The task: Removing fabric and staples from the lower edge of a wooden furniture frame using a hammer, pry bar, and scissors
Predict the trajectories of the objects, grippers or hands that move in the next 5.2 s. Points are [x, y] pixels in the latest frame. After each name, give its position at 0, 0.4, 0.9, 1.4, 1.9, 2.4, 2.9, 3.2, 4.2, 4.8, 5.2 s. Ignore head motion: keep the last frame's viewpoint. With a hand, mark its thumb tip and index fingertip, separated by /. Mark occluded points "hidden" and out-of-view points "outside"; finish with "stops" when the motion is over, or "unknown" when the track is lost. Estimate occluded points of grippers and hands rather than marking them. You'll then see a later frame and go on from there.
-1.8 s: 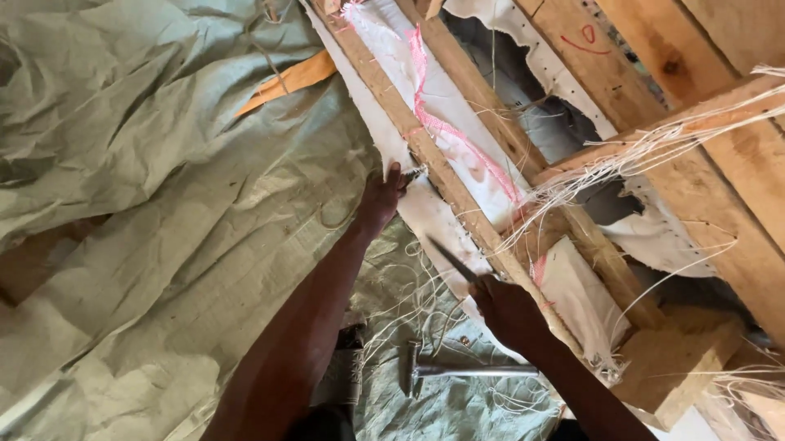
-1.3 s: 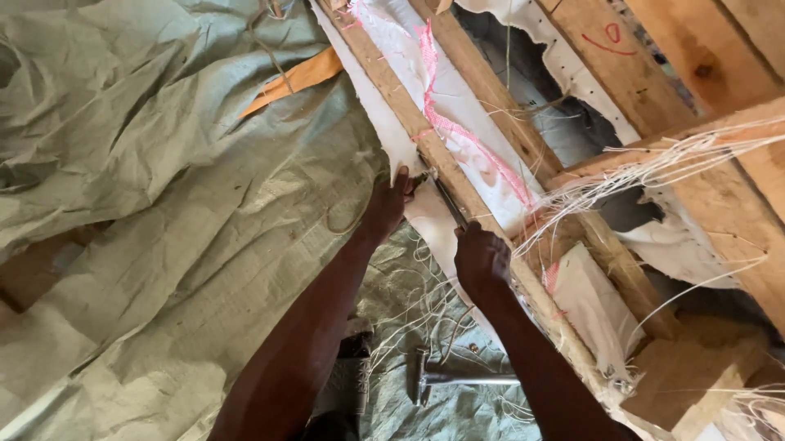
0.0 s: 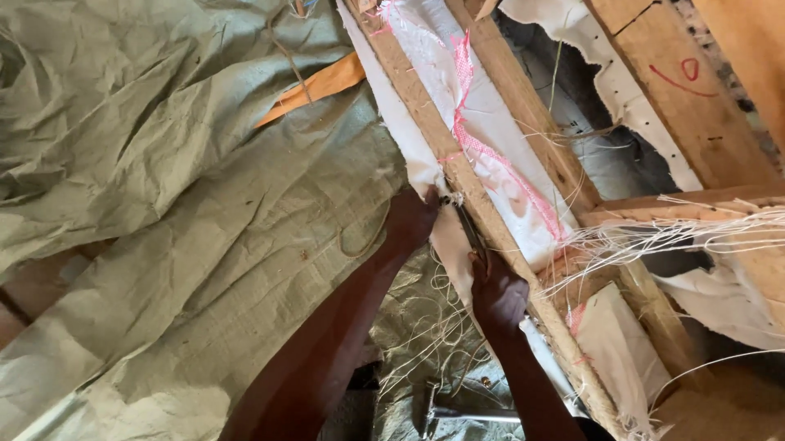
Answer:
orange-handled scissors: [476, 245] [476, 247] [475, 253] [476, 240] [449, 252] [479, 240] [486, 243] [497, 254] [506, 252] [477, 266] [494, 253]
white fabric strip: [448, 239] [445, 240] [448, 237] [449, 242] [437, 224] [445, 235] [440, 219] [440, 219] [440, 219] [452, 249] [473, 252]
left hand: [435, 187]/[422, 206] [435, 189]/[428, 206] [429, 185]/[435, 208] [435, 190]/[437, 217] [436, 187]/[435, 211] [434, 186]/[433, 202] [489, 219]/[486, 250] [492, 223]/[493, 258] [491, 225]/[484, 253] [443, 215]/[447, 192] [451, 212]/[436, 203]
right hand: [468, 262]/[479, 269] [467, 257]/[475, 263] [458, 269]/[464, 261] [476, 254]/[475, 268] [451, 235]/[439, 254] [465, 250]/[487, 271] [481, 279]/[502, 241] [506, 296]/[518, 274] [508, 279]/[518, 263] [471, 279]/[479, 290] [500, 270]/[494, 265]

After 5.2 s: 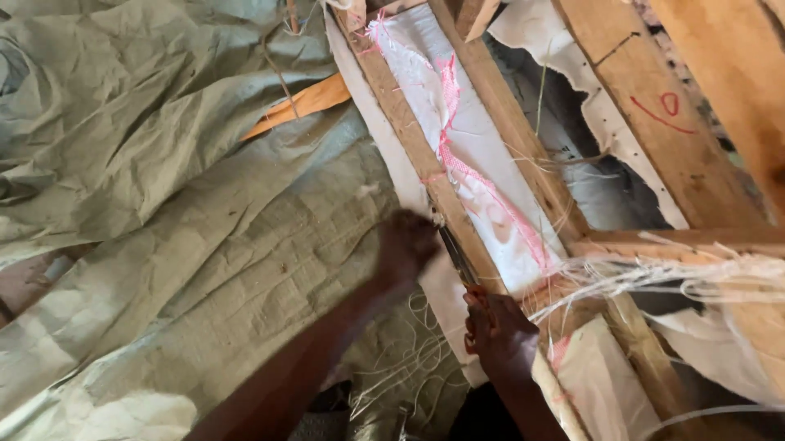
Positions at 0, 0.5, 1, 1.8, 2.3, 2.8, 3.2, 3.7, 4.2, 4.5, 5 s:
orange-handled scissors: [469, 279] [474, 279] [475, 279] [461, 277] [449, 275] [450, 273] [447, 274] [406, 303] [442, 279] [445, 270] [390, 291]
white fabric strip: [439, 279] [422, 238] stops
left hand: [434, 232]/[418, 222] [450, 253]/[450, 233] [476, 260]/[438, 234] [475, 273]/[463, 300] [474, 267]/[457, 290] [448, 243]/[449, 258] [447, 247]/[444, 263] [435, 244]/[425, 256] [442, 243]/[440, 261] [450, 237]/[447, 255] [429, 238]/[423, 252]
right hand: [473, 298]/[469, 292] [480, 293]/[481, 285] [481, 291]/[488, 286] [485, 293]/[483, 300] [493, 289]/[464, 316] [466, 290]/[458, 324] [462, 287]/[453, 316] [431, 297]/[411, 318] [456, 284]/[447, 321] [451, 281]/[455, 321] [416, 306]/[401, 316]

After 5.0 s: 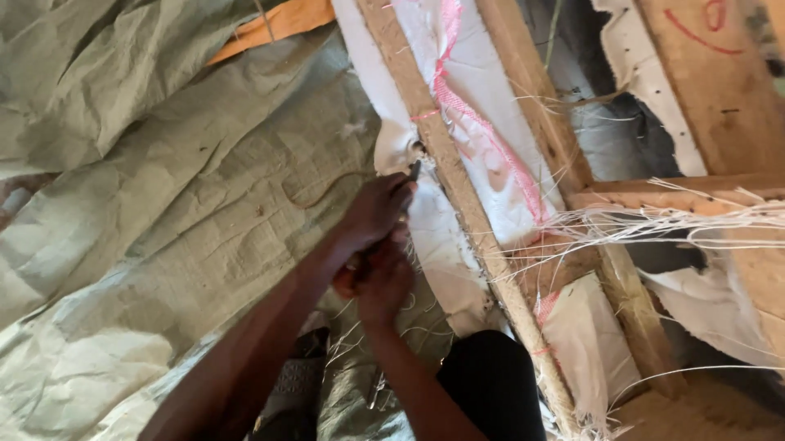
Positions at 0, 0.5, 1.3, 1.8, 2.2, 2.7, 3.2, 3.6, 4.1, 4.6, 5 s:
orange-handled scissors: [378, 245] [427, 227] [386, 224] [443, 265] [496, 243] [519, 192] [516, 193] [523, 203] stops
metal hammer: [380, 392] [380, 392] [380, 392] [380, 392] [380, 392] [380, 392] [380, 392] [380, 392] [422, 403] [451, 365] [424, 220]
white fabric strip: [432, 227] [432, 227] [432, 227] [417, 206] [423, 210] [428, 216] [430, 220] [438, 220] [430, 214] [433, 217] [435, 209]
left hand: [416, 186]/[410, 202] [431, 192]/[433, 203] [412, 179]/[408, 200] [404, 139]/[381, 132] [407, 129]/[388, 156] [412, 129]/[399, 167] [418, 150]/[400, 156] [419, 133]/[399, 151] [405, 141]/[398, 139] [403, 163]/[397, 168] [400, 179]/[406, 158]
right hand: [402, 259]/[385, 268] [435, 234]/[435, 272] [393, 237]/[372, 265] [440, 270]/[441, 312] [490, 255]/[476, 281] [497, 242]/[520, 218] [478, 256]/[491, 228] [443, 368]/[443, 344] [457, 402]/[463, 381] [462, 382]/[456, 360] [448, 273]/[464, 255]

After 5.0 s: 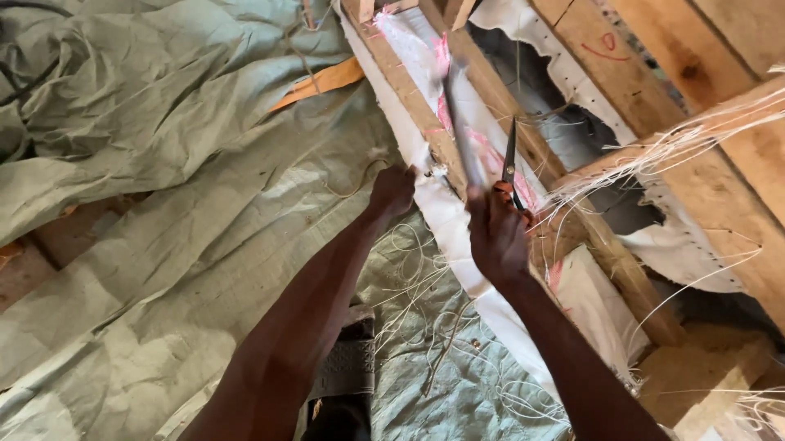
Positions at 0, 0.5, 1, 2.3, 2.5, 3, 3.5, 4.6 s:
metal hammer: [459, 135] [462, 118] [444, 124] [458, 191] [501, 211] [580, 297] [565, 263] [495, 158]
left hand: [409, 188]/[411, 173] [409, 178]/[404, 186] [408, 176]/[404, 191] [400, 176]/[402, 193] [400, 176]/[398, 197] [255, 317]/[252, 324] [312, 129]/[306, 129] [407, 134]/[416, 164]
right hand: [469, 210]/[477, 202] [475, 184]/[483, 194] [477, 201]/[476, 195] [490, 254]/[475, 234] [543, 276]/[536, 267] [576, 325]/[583, 320] [554, 292]/[572, 304] [562, 186]/[552, 188]

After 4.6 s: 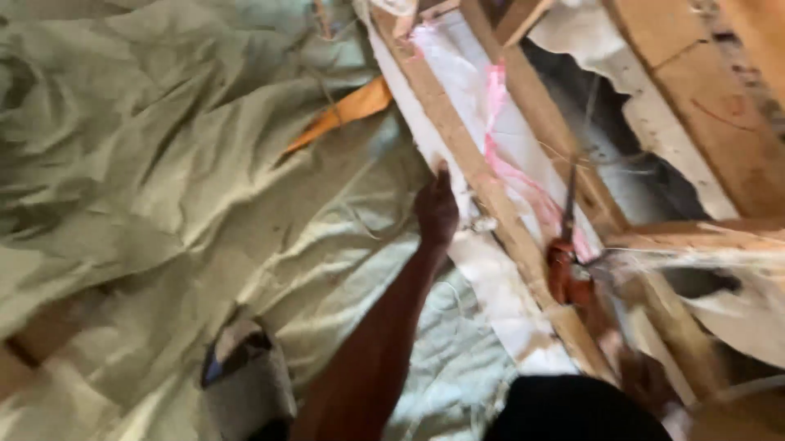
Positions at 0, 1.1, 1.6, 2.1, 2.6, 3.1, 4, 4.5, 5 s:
metal hammer: [617, 304] [479, 217] [479, 210] [475, 216] [494, 240] [481, 235] [457, 197] [459, 195] [462, 204]
left hand: [449, 180]/[455, 209] [427, 185]/[445, 198] [426, 195]/[435, 203] [426, 197]/[442, 210] [422, 194]/[440, 207] [419, 192]/[440, 202] [429, 186]/[438, 206] [429, 188]/[441, 203] [421, 189]/[442, 213]
right hand: [654, 285]/[643, 289] [509, 279]/[505, 266] [517, 276]/[497, 260] [504, 277]/[495, 257] [529, 291]/[517, 287] [501, 280]/[497, 310] [492, 255]/[478, 234] [488, 249]/[483, 245] [483, 261]/[479, 255]

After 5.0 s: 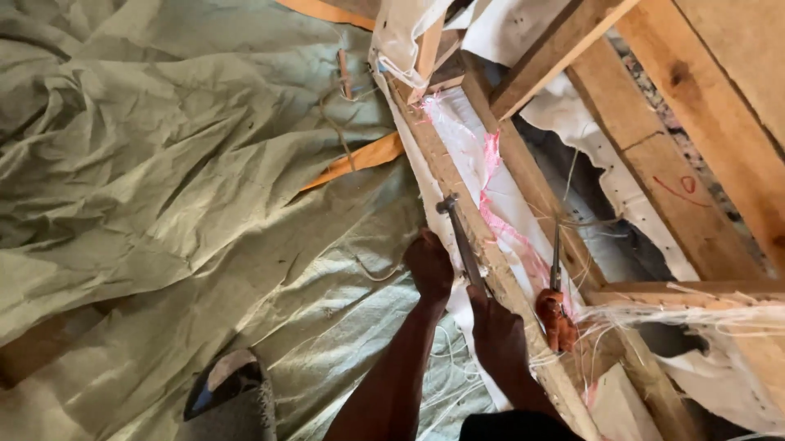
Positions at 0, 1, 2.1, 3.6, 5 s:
metal hammer: [464, 243] [480, 233] [463, 211] [462, 222] [473, 221]
white fabric strip: [460, 304] [468, 301] [457, 281] [459, 280] [454, 272]
left hand: [425, 227]/[443, 251] [429, 225]/[442, 250] [425, 180]/[432, 214] [427, 194]/[430, 211] [413, 178]/[418, 194]
right hand: [482, 298]/[478, 292] [498, 294]/[489, 294] [479, 251]/[473, 285] [483, 263]/[476, 272] [485, 268]/[486, 310]

